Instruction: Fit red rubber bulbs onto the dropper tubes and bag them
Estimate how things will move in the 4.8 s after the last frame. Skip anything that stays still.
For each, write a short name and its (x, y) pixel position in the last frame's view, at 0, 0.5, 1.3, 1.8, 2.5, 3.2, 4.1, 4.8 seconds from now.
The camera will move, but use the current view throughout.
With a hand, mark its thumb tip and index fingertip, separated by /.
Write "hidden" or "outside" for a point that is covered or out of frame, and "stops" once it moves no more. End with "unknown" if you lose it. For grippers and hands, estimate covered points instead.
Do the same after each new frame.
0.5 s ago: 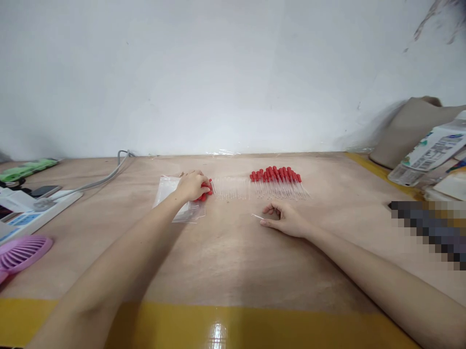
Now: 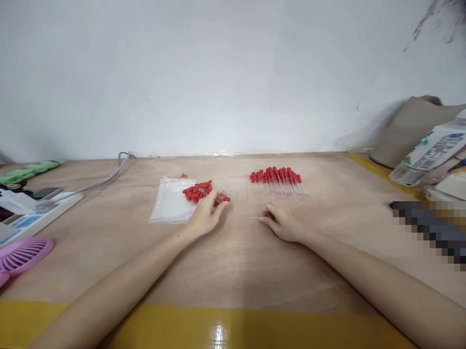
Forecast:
clear dropper tube: (261, 218) (252, 211) (248, 217) (250, 215) (249, 219) (246, 219) (246, 213) hidden
red rubber bulb: (226, 199) (230, 212) (235, 217) (234, 216) (235, 220) (234, 219) (231, 211) (270, 180)
left hand: (226, 201)/(228, 197) (234, 214)/(231, 211) (238, 219)/(242, 218) (239, 221)/(241, 215) (240, 223)/(242, 220) (240, 223)/(242, 219) (233, 215)/(231, 199) (234, 218)/(239, 213)
right hand: (262, 218)/(265, 220) (256, 214)/(252, 213) (253, 217)/(248, 220) (255, 218)/(249, 216) (253, 218)/(253, 222) (247, 218)/(249, 225) (254, 214)/(252, 216) (267, 182)/(270, 188)

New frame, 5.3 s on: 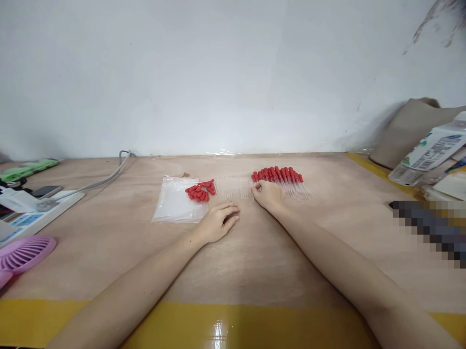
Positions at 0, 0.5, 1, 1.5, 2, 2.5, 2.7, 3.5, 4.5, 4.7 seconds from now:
clear dropper tube: (253, 190) (260, 201) (260, 204) (255, 201) (257, 201) (248, 207) (247, 208) (248, 210) (246, 214) (247, 214)
red rubber bulb: hidden hidden (206, 182) (227, 201) (231, 206) (233, 207) (234, 208) (233, 212) (233, 216) (236, 216)
left hand: (238, 217)/(243, 211) (213, 187)/(214, 189) (206, 186)/(205, 185) (229, 204)/(233, 199) (234, 211)/(233, 204) (237, 211)/(238, 207) (238, 212)/(240, 211) (239, 214)/(240, 210) (240, 219)/(242, 215) (240, 219)/(243, 215)
right hand: (254, 188)/(256, 191) (262, 205)/(265, 203) (258, 205)/(264, 203) (261, 204)/(265, 206) (265, 202)/(264, 204) (258, 210)/(251, 210) (256, 211)/(251, 213) (257, 211)/(253, 212) (249, 214)/(249, 220) (249, 214)/(251, 223)

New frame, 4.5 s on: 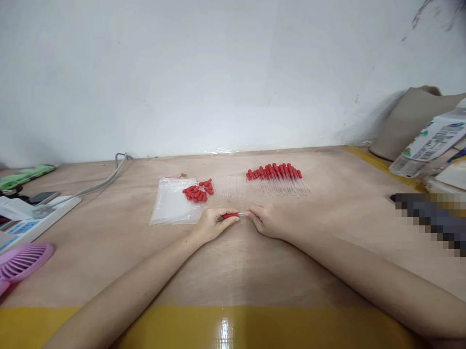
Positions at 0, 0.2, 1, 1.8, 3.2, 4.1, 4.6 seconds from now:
clear dropper tube: (245, 213) (245, 213) (264, 182) hidden hidden hidden hidden
red rubber bulb: (231, 215) (234, 215) (260, 167) hidden hidden hidden hidden
clear dropper tube: hidden hidden hidden (246, 187) (256, 209) (249, 209) (249, 214)
right hand: (247, 213)/(248, 219) (247, 213)/(250, 222) (266, 173)/(268, 180) (247, 183)/(250, 187) (260, 209)/(264, 211) (257, 211)/(254, 215) (255, 214)/(253, 218)

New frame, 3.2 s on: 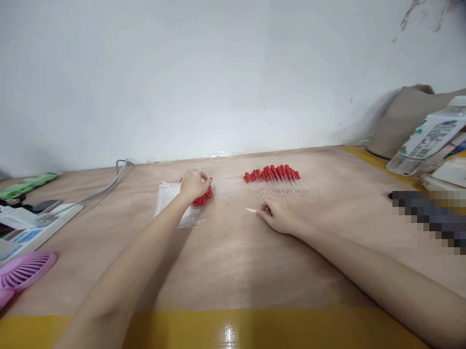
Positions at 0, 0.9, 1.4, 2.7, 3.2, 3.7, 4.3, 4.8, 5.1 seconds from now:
clear dropper tube: (256, 211) (248, 212) (248, 217) (247, 217) (248, 217) (248, 219) (268, 186) hidden hidden
red rubber bulb: hidden (234, 212) (236, 219) (233, 218) (236, 218) (234, 220) (264, 172) hidden hidden
right hand: (259, 211)/(263, 213) (256, 214)/(253, 218) (254, 216)/(252, 221) (251, 217)/(251, 220) (254, 218)/(256, 222) (254, 219)/(255, 223) (269, 183)/(271, 189) (260, 181)/(265, 185) (244, 188)/(246, 187)

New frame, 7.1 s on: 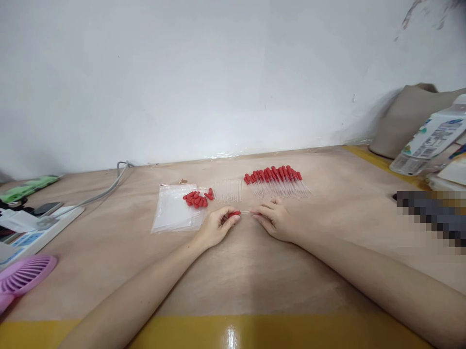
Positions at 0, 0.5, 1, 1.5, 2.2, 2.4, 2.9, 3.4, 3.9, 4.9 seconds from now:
clear dropper tube: (248, 213) (249, 219) (251, 216) (249, 219) (247, 219) (247, 220) (270, 187) hidden hidden hidden
red rubber bulb: (234, 213) (237, 221) (235, 217) (235, 220) (235, 220) (235, 221) (266, 177) (268, 176) hidden hidden
clear dropper tube: hidden hidden hidden hidden hidden hidden hidden hidden (240, 191) (259, 205)
left hand: (238, 217)/(240, 215) (240, 223)/(244, 222) (239, 221)/(241, 217) (240, 225)/(242, 222) (239, 223)/(242, 220) (237, 224)/(242, 220) (231, 216)/(232, 202) (231, 216)/(233, 209) (232, 216)/(234, 217) (216, 200)/(216, 200)
right hand: (256, 216)/(250, 214) (255, 219)/(248, 220) (259, 216)/(256, 217) (256, 219)/(255, 223) (251, 219)/(254, 226) (250, 219)/(253, 227) (269, 187)/(271, 195) (266, 180)/(271, 187) (242, 186)/(247, 189) (264, 205)/(267, 209)

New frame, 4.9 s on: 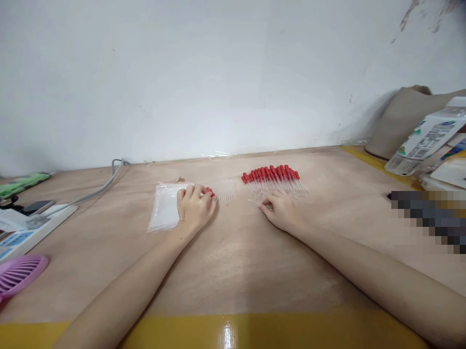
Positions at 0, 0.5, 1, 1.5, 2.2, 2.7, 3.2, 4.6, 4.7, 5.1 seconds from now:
clear dropper tube: (257, 204) (261, 207) (253, 206) (249, 213) (250, 213) (248, 215) (247, 217) (257, 187) hidden hidden
red rubber bulb: (210, 195) (235, 216) (233, 210) (235, 213) (235, 214) (234, 216) (234, 218) (256, 175) hidden hidden
left hand: (214, 199)/(214, 198) (236, 222)/(237, 212) (236, 212)/(237, 212) (237, 216)/(241, 215) (238, 218)/(241, 214) (239, 220)/(240, 216) (240, 222)/(242, 218) (234, 215)/(236, 214) stops
right hand: (262, 204)/(265, 208) (263, 208)/(266, 206) (261, 206)/(262, 210) (255, 212)/(256, 216) (254, 213)/(254, 216) (254, 215)/(252, 218) (250, 216)/(249, 221) (257, 179)/(260, 184) (250, 180)/(254, 185) (238, 189)/(241, 191)

